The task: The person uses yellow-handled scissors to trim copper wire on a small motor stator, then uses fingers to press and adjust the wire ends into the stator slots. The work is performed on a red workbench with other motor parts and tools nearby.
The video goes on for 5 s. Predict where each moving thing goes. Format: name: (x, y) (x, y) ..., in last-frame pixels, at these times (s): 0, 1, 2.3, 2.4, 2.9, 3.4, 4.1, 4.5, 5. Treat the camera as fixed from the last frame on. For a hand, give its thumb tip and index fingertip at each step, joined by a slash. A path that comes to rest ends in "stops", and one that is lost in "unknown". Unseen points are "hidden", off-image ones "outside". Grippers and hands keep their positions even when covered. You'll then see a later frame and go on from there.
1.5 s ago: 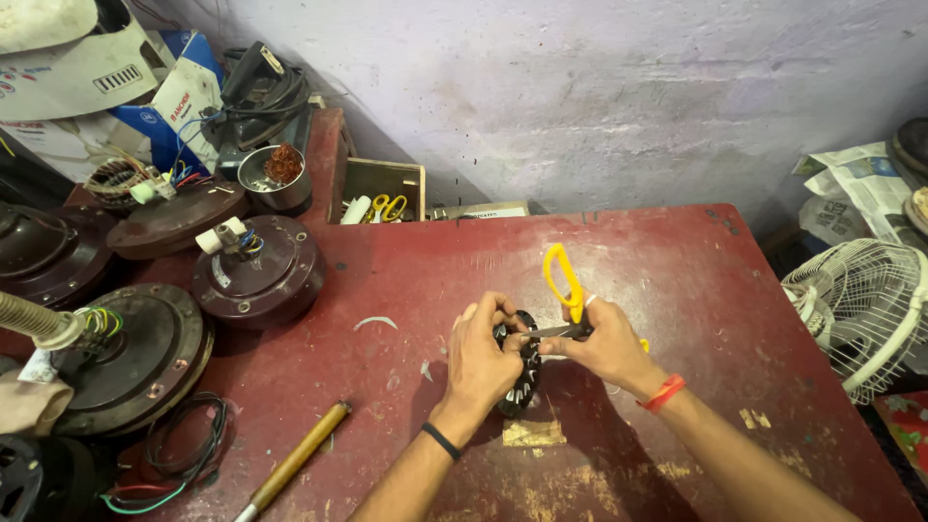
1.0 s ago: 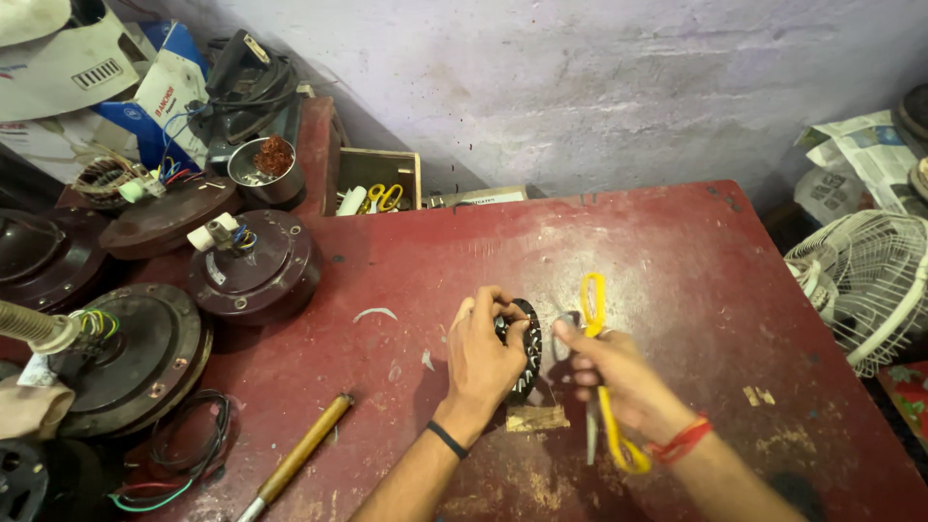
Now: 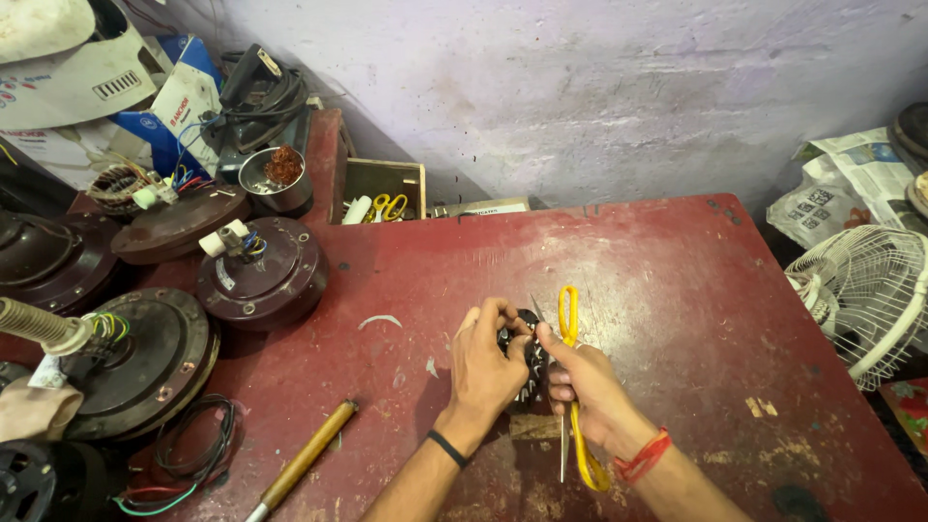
black motor stator: (528, 362) (522, 365) (509, 368) (511, 368) (499, 377) (495, 375) (496, 376) (501, 370) (503, 371)
large yellow-handled scissors: (566, 383) (591, 289) (662, 291) (640, 306) (558, 322) (545, 321) (552, 323) (590, 331) (592, 322)
left hand: (519, 336)/(511, 314) (523, 330)/(517, 304) (521, 340)/(517, 314) (522, 341)/(519, 316) (511, 349)/(522, 321) (512, 350)/(536, 294) (516, 350)/(540, 301) (500, 345)/(538, 301) (504, 347)/(535, 317)
right hand: (542, 328)/(561, 361) (554, 333)/(564, 288) (625, 305)/(653, 279) (605, 332)/(624, 288) (531, 362)/(537, 319) (519, 365)/(526, 323) (519, 368)/(532, 317) (557, 382)/(582, 320) (551, 370)/(573, 310)

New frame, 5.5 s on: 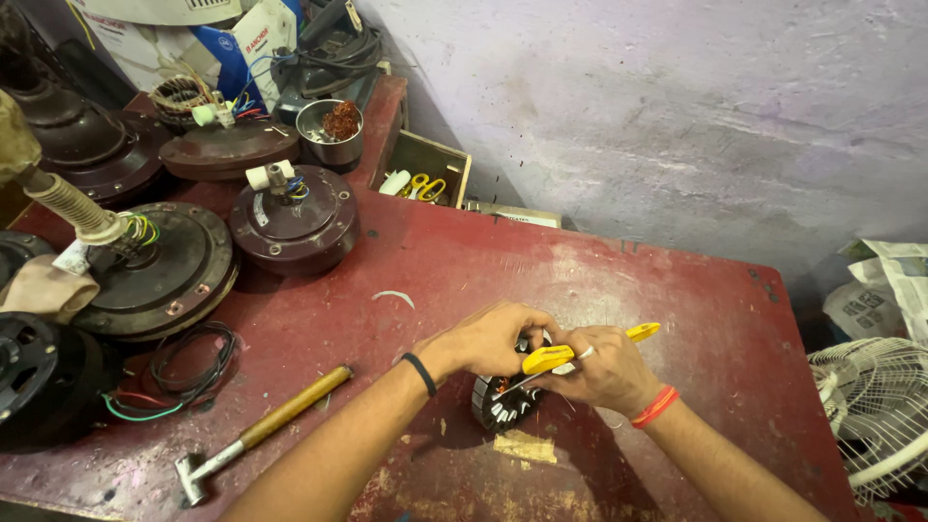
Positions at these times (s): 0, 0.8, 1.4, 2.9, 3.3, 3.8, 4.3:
black motor stator: (506, 389) (513, 385) (532, 391) (541, 385) stops
large yellow-handled scissors: (577, 357) (682, 372) (660, 399) (701, 419) stops
left hand: (543, 370)/(560, 342) (518, 358)/(554, 348) (545, 365)/(556, 354) (545, 360)/(551, 355) (537, 364)/(546, 358) stops
right hand: (532, 384)/(555, 343) (620, 386)/(662, 353) (624, 376)/(661, 391) (576, 375)/(566, 358) (565, 361)/(565, 359) (558, 376)/(561, 369) (561, 382)/(564, 372)

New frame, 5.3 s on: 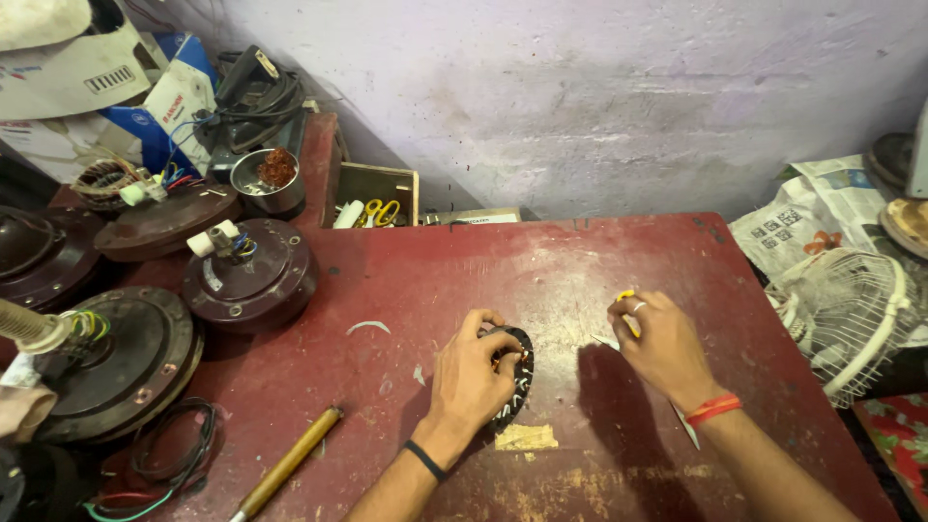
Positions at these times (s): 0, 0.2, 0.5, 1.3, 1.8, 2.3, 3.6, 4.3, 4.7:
large yellow-handled scissors: (660, 367) (660, 367) (655, 361) (637, 405) (617, 334) (583, 314) (584, 369) (595, 367) (606, 315)
right hand: (615, 319)/(614, 315) (604, 345)/(603, 336) (608, 347)/(608, 339) (610, 370)/(592, 354) (566, 352)/(537, 320) (533, 362)/(519, 336) (521, 348)/(527, 331) (551, 339)/(553, 355) (555, 353)/(543, 313)

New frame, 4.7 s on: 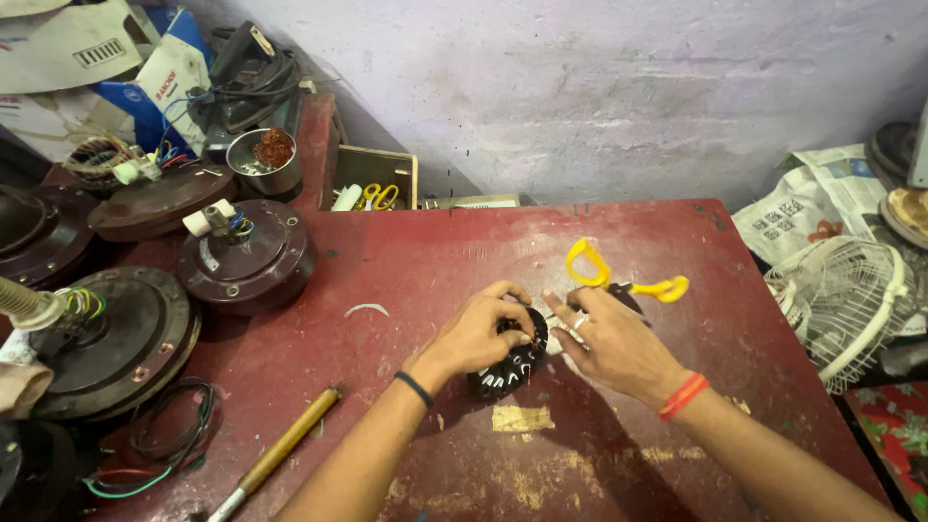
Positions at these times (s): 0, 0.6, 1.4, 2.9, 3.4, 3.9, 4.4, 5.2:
large yellow-handled scissors: (615, 294) (594, 295) (611, 294) (647, 329) (591, 382) (571, 378) (633, 362) (588, 320)
right hand: (556, 337)/(546, 296) (544, 344)/(534, 310) (558, 352)/(548, 319) (590, 325)/(589, 294) (541, 333)/(536, 328) (532, 330)/(530, 336) (593, 303)/(589, 303) (532, 342)/(526, 316)

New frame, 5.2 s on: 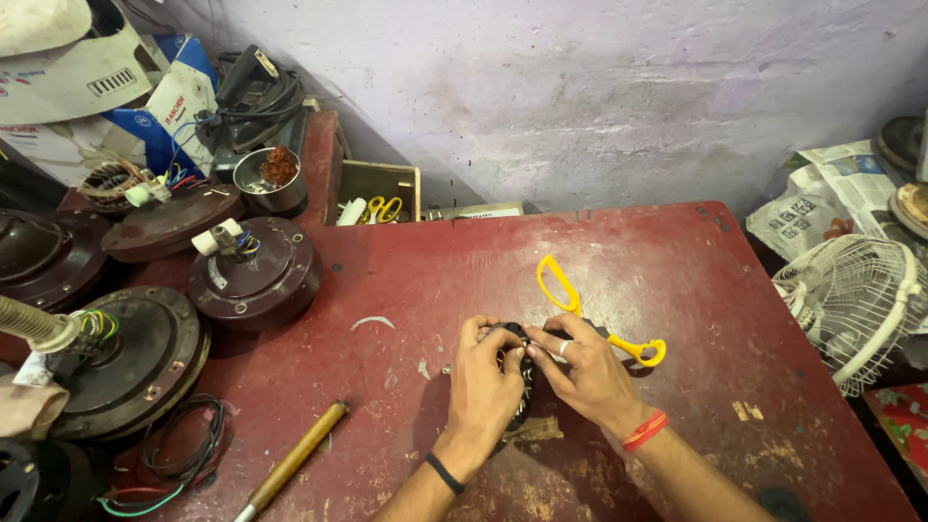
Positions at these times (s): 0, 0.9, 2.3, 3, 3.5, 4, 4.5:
large yellow-handled scissors: (586, 329) (686, 362) (668, 373) stops
left hand: (516, 350)/(516, 345) (503, 356)/(490, 307) (515, 342)/(516, 337) (516, 346)/(518, 342) (515, 345)/(518, 337) (512, 344)/(516, 331) (512, 347)/(515, 327)
right hand: (532, 352)/(525, 326) (616, 345)/(618, 333) (539, 341)/(525, 337) (538, 339)/(527, 337) (529, 346)/(526, 344) (529, 343)/(532, 335) (530, 342)/(519, 345)

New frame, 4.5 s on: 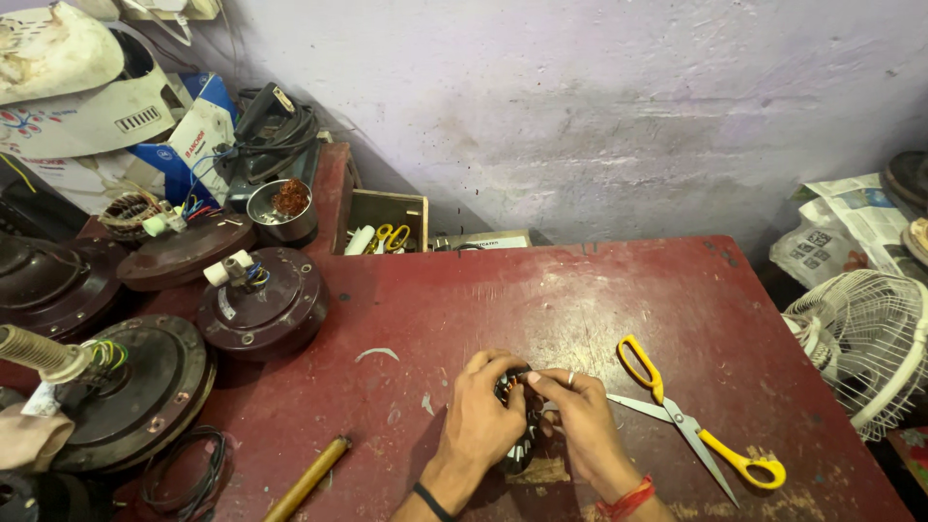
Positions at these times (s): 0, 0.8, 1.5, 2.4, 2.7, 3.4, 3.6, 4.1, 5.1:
left hand: (517, 386)/(520, 365) (494, 378)/(514, 362) stops
right hand: (535, 379)/(525, 381) (528, 379)/(524, 383) (538, 373)/(528, 375) (532, 379)/(522, 383) (526, 385)/(523, 375) (525, 386)/(531, 380) (528, 383)/(526, 385) (534, 399)/(520, 378) (528, 390)/(529, 378)

